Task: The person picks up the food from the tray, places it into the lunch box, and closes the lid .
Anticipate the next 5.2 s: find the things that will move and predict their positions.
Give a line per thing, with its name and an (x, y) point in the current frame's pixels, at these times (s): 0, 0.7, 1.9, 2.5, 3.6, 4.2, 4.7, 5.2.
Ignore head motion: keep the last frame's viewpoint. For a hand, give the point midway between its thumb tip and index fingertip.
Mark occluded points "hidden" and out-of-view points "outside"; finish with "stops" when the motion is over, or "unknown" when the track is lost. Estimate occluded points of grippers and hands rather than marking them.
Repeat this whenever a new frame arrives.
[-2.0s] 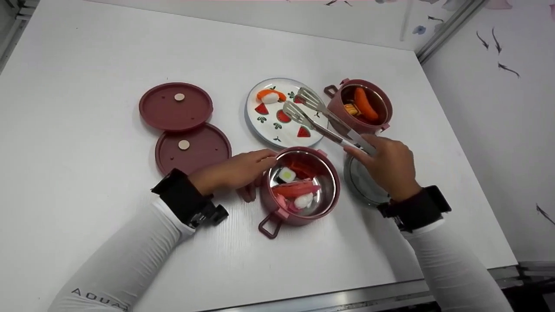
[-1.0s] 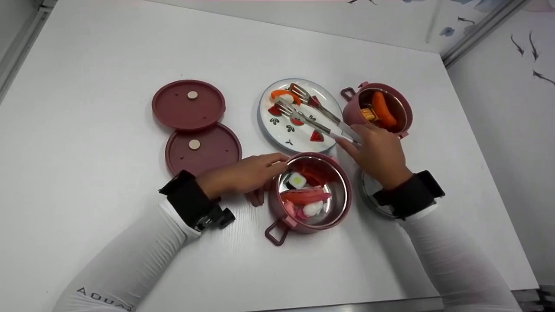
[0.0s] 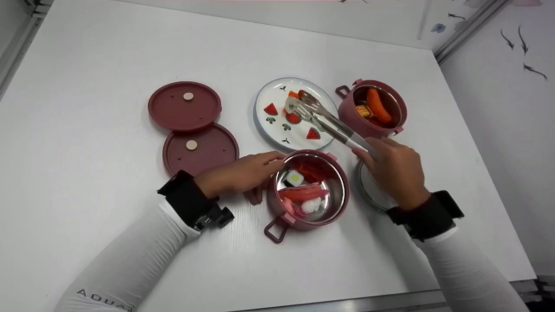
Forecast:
metal tongs: (334, 127) (419, 123) (441, 128) (430, 128) (422, 116) (424, 118) (425, 118) (445, 132)
orange and white shrimp sushi: (293, 103) (378, 82) (371, 100) stops
maroon inner lid with cream button: (185, 106) (185, 106) (185, 106) (185, 106) (185, 106) (188, 106) (195, 107) (256, 116)
left hand: (292, 164) (293, 166) (292, 167) (294, 165) (291, 150) (169, 101) (173, 98) (236, 98)
right hand: (359, 149) (438, 151) (450, 148) (440, 144) (436, 136) (436, 135) (436, 136) (418, 108)

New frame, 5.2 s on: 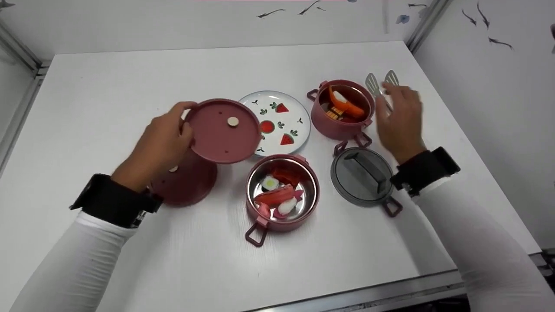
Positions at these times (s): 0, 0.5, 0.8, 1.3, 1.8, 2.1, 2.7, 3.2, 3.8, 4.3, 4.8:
maroon inner lid with cream button: (222, 131) (279, 182) (279, 186) (280, 189) (279, 189) (279, 189) (277, 189) (269, 190) stops
maroon steel-lined lunch box base: (282, 192) (282, 192) (282, 192) (282, 192) (282, 192) (282, 192) (277, 206) (270, 202) stops
left hand: (200, 118) (264, 156) (267, 162) (281, 165) (280, 167) (280, 166) (281, 166) (281, 164) (204, 147) (168, 155) unknown
right hand: (376, 99) (283, 157) (286, 163) (286, 164) (282, 164) (282, 164) (281, 165) (282, 171) stops

